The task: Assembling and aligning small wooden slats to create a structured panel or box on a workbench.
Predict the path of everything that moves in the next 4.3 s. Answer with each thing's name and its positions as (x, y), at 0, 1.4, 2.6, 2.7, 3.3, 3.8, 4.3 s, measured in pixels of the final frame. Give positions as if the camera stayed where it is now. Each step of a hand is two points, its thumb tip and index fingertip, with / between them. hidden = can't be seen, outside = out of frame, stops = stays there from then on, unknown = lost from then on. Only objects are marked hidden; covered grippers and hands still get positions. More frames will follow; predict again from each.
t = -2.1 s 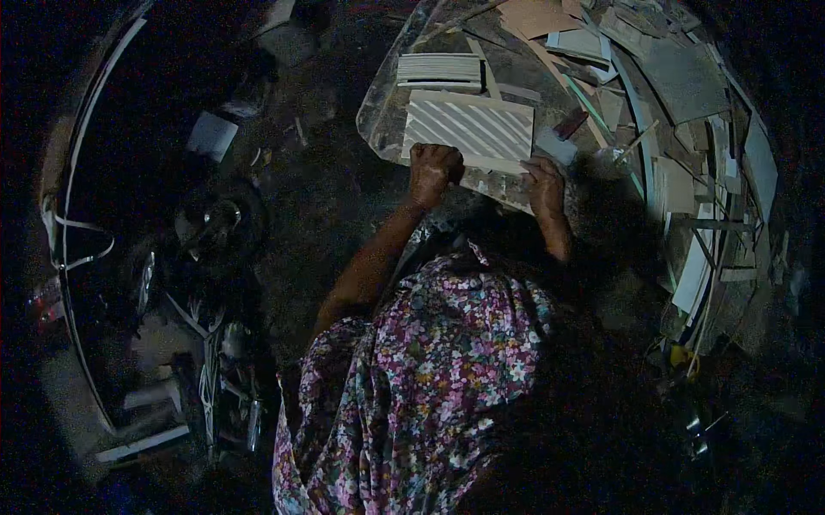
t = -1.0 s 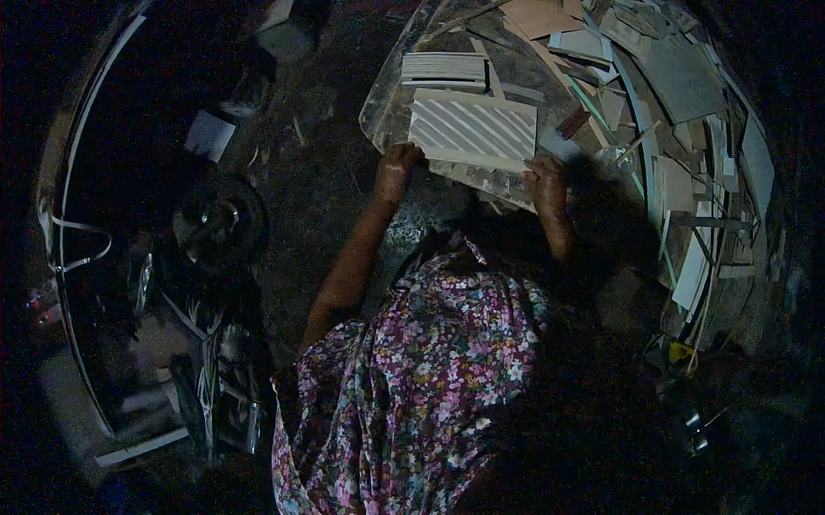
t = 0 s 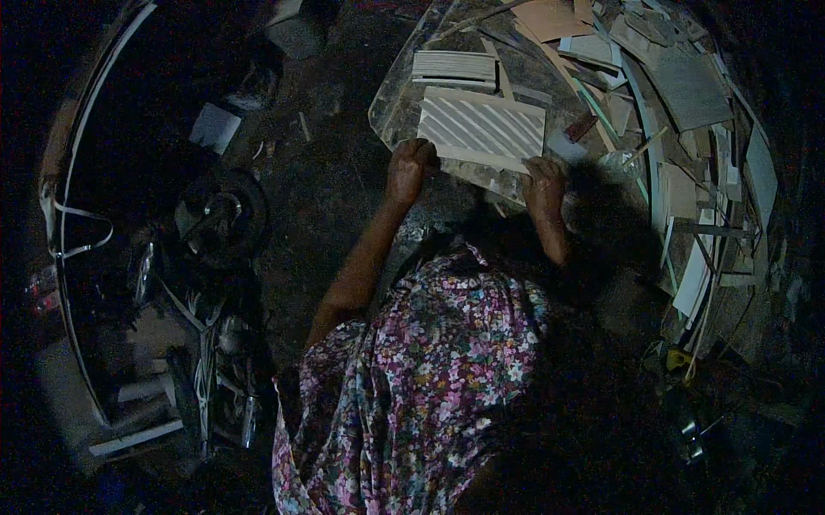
left hand: (424, 160)/(427, 145) (478, 179)/(481, 165) (533, 184)/(520, 176) (533, 180)/(520, 173) (518, 189)/(512, 180) (511, 195)/(506, 184) (515, 185)/(507, 170)
right hand: (525, 175)/(528, 161) (513, 171)/(512, 165) (535, 147)/(532, 138) (532, 139)/(528, 125) (532, 129)/(532, 118) (551, 152)/(551, 143) (567, 159)/(567, 138)

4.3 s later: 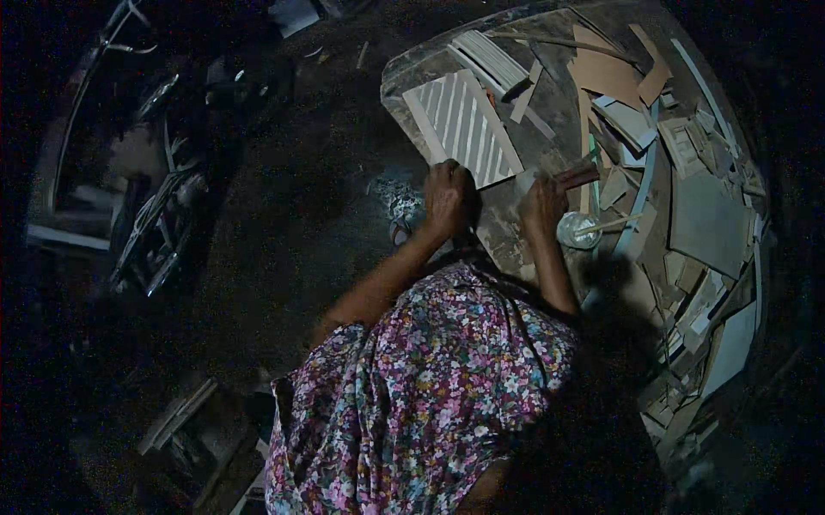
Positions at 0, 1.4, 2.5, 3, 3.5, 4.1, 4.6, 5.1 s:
wooden panel with diagonal slats: (463, 129) (418, 125) (422, 126) (424, 125) (428, 128) (421, 128) (425, 133) (429, 134)
small gray sanding block: (531, 183) (399, 145) (380, 104) (386, 110) (379, 97) (374, 117) stops
left hand: (464, 188)/(465, 171) (412, 197)/(412, 178) (413, 188)/(411, 178) (412, 170)/(407, 150) (411, 168)/(407, 157) (371, 108)/(361, 96) (376, 115)/(368, 102) (379, 116)/(369, 108)
right hand: (531, 196)/(543, 178) (404, 156)/(401, 137) (388, 114)/(380, 96) (397, 124)/(385, 101) (380, 102)/(382, 92) (381, 128)/(378, 108) stops

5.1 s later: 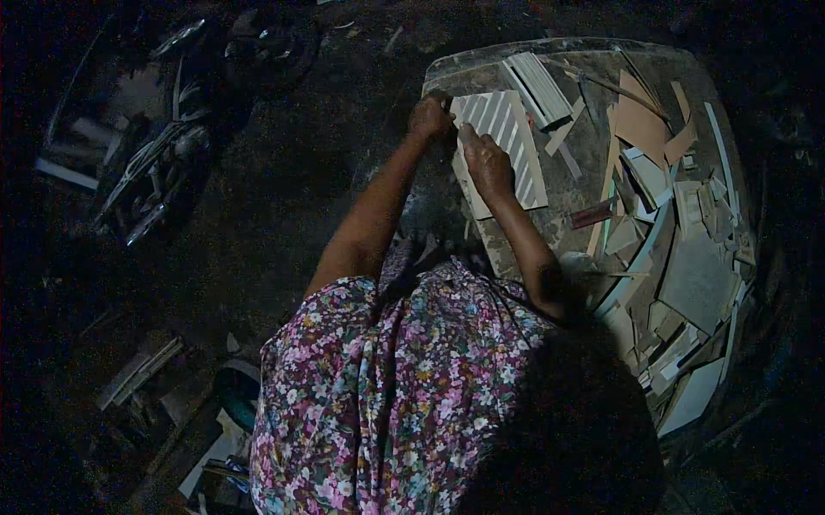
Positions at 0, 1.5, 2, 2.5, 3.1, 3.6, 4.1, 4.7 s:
small gray sanding block: (468, 135) (481, 175) (478, 170) (480, 139) (469, 120) (463, 100) stops
left hand: (453, 119)/(443, 105) (447, 113)/(441, 98) (445, 111)/(438, 93) (456, 117)/(450, 98) (464, 159)/(460, 145) (484, 171)/(479, 161) stops
right hand: (467, 143)/(469, 124) (484, 212)/(467, 174) (476, 205)/(465, 168) (480, 150)/(481, 125) (475, 130)/(477, 109) (464, 109)/(461, 90) (460, 109)/(463, 95) (468, 109)/(466, 88)

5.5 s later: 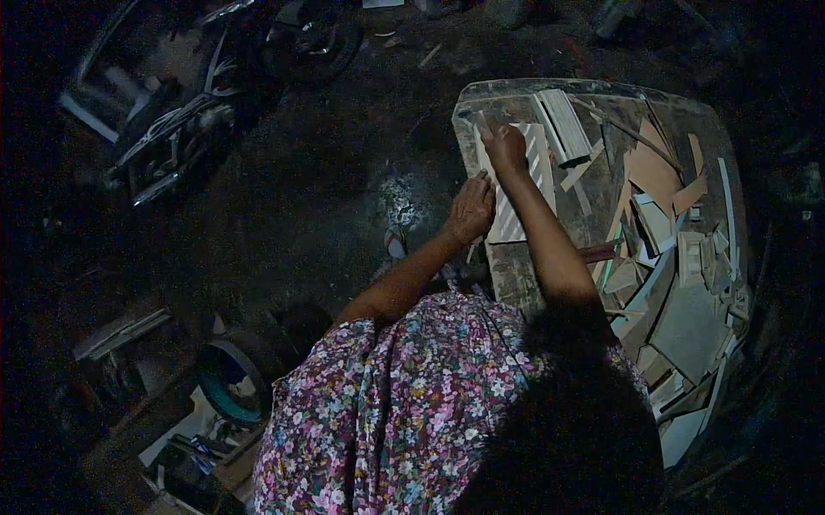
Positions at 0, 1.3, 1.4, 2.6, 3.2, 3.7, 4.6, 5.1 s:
small gray sanding block: (487, 134) (480, 127) (479, 125) (477, 146) (474, 155) (481, 126) (487, 132) (484, 99)
right hand: (485, 130)/(491, 124) (475, 136)/(481, 125) (474, 134)/(481, 122) (478, 155)/(478, 138) (483, 169)/(485, 146) (477, 135)/(484, 121) (484, 136)/(491, 124) (485, 107)/(489, 95)

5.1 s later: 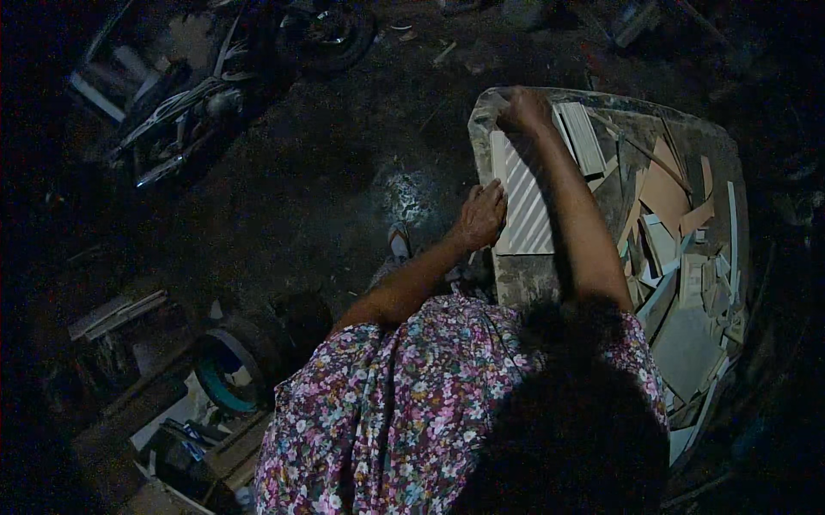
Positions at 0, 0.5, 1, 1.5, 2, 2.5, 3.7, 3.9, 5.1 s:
wooden panel with diagonal slats: (523, 192) (518, 190) (526, 191) (526, 189) (521, 186) (518, 178) (521, 142) (525, 141) (510, 130)
small gray sanding block: (501, 103) (494, 113) (502, 136) (498, 139) (494, 149) (494, 161) (495, 146) (498, 132) (487, 147)
left hand: (500, 213)/(503, 195) (496, 216)/(499, 195) (498, 215)/(501, 196) (496, 209)/(499, 190) (495, 205)/(496, 188) (496, 203)/(496, 190) (495, 190)/(493, 179) (499, 186)/(495, 176) (490, 182)/(490, 179)
right hand: (501, 112)/(506, 100) (491, 119)/(500, 109) (495, 137)/(502, 119) (496, 145)/(496, 127) (494, 158)/(493, 141) (497, 168)/(495, 149) (496, 154)/(496, 135) (495, 141)/(496, 123) (498, 157)/(488, 134)

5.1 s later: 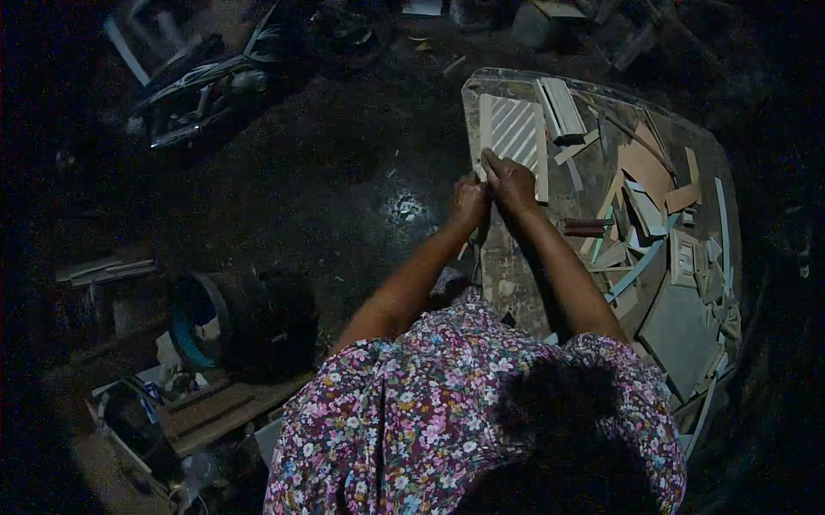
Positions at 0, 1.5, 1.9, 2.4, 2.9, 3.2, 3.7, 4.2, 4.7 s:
small gray sanding block: (490, 161) (493, 166) (492, 173) (494, 174) (501, 178) (498, 159) (500, 162) (495, 152) (501, 146)
left hand: (490, 196)/(490, 193) (488, 192)/(484, 190) (484, 187)/(480, 191) (485, 181)/(482, 171) (490, 188)/(493, 172) (485, 198)/(492, 187) stops
right hand: (499, 172)/(492, 149) (493, 178)/(492, 155) (491, 181)/(492, 163) (493, 184)/(492, 163) (493, 176)/(504, 168) (492, 167)/(506, 166) (497, 171)/(502, 153) (496, 163)/(499, 144) (498, 158)/(502, 137)

